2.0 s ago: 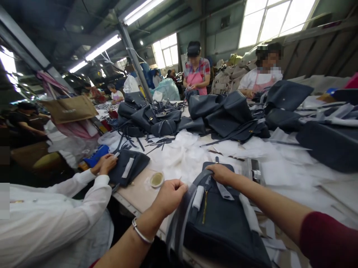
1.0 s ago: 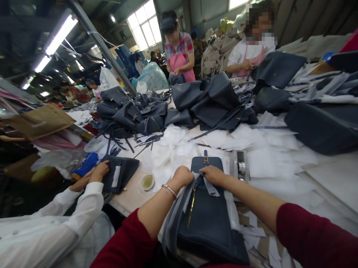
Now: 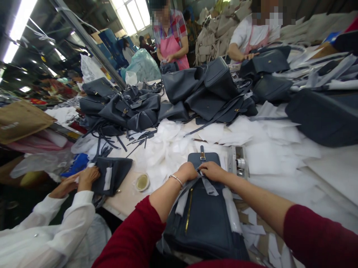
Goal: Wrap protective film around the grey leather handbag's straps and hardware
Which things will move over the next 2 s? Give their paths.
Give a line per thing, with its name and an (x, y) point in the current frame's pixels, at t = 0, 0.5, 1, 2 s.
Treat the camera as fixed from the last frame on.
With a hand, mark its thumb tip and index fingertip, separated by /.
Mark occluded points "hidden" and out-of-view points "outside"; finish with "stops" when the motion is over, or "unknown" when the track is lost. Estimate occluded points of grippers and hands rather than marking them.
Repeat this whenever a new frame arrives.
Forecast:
left hand: (195, 173)/(193, 174) (201, 173)/(197, 172) (197, 172)/(194, 178) (177, 198)/(179, 185)

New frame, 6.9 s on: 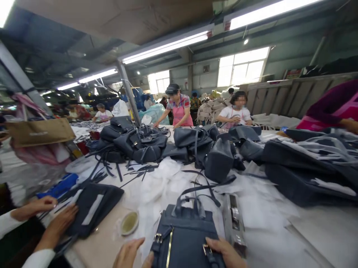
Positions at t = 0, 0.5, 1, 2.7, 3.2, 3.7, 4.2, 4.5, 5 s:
grey leather handbag: (186, 242) outside outside outside outside outside outside outside outside
right hand: (205, 239)/(198, 244) outside outside outside outside outside outside outside outside

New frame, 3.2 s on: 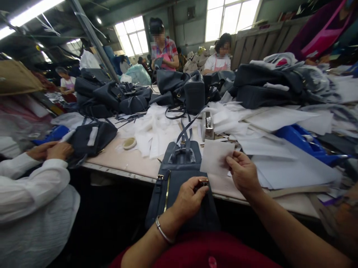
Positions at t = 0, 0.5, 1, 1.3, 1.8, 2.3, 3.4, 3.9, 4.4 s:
grey leather handbag: (178, 190) (175, 185) (178, 174) (176, 187) (176, 187) (178, 189) (178, 191) (178, 183) (177, 184)
white protective film sheet: (215, 159) (209, 184) (200, 177) (205, 186) (203, 189) (205, 191) (205, 187) stops
left hand: (208, 189)/(210, 181) (206, 186)/(207, 185) (198, 181)/(186, 161) (197, 182)/(200, 178) (205, 188)/(205, 183) (209, 189)/(210, 187) (207, 188)/(206, 199) stops
right hand: (226, 157)/(227, 152) (213, 182)/(209, 176) (200, 196)/(193, 188) (202, 191)/(197, 187) (202, 197)/(195, 183) (204, 188)/(201, 186) (206, 160)/(209, 170) unknown

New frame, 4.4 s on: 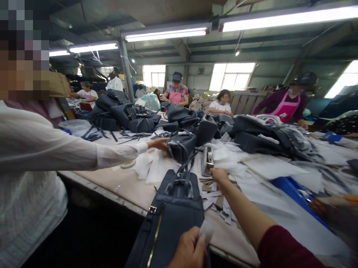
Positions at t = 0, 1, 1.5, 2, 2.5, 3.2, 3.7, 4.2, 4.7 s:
white protective film sheet: (206, 233) (206, 237) (205, 238) (207, 247) (212, 246) (213, 248) (208, 238) stops
left hand: (208, 234)/(205, 250) (210, 242)/(211, 249) (209, 243)/(212, 245) (210, 239)/(211, 225) (215, 248)/(212, 228) (210, 267)/outside (207, 265)/outside (203, 263)/outside unknown

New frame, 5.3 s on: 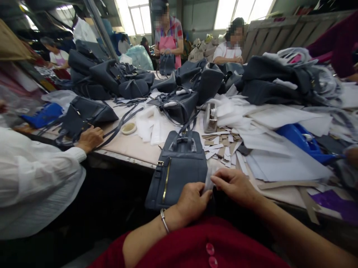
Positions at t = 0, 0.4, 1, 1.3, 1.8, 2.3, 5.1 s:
left hand: (211, 192)/(209, 198) (210, 194)/(206, 175) (209, 192)/(215, 189) (211, 193)/(215, 191) (211, 193)/(201, 173) (209, 195)/(204, 193) unknown
right hand: (212, 175)/(217, 184) (209, 186)/(215, 195) (210, 189)/(211, 194) (211, 190)/(210, 187) (211, 189)/(206, 189) (207, 184)/(206, 188) (217, 115)/(213, 115)

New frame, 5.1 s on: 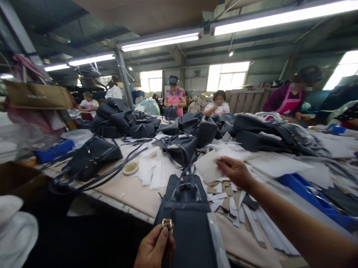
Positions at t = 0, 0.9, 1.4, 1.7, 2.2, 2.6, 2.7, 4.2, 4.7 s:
grey leather handbag: hidden (175, 232) (173, 232) (174, 232) (176, 238) (179, 255) (182, 260) (185, 237) (185, 232)
white protective film sheet: (209, 166) (154, 237) (151, 250) (151, 258) (161, 250) (158, 248) (157, 251) (174, 235) (173, 235)
right hand: (218, 164)/(214, 163) (148, 244)/(147, 235) (148, 258)/(144, 250) (152, 237)/(154, 238) (160, 232)/(164, 239) (170, 237)/(159, 222) (169, 235)/(162, 238) unknown

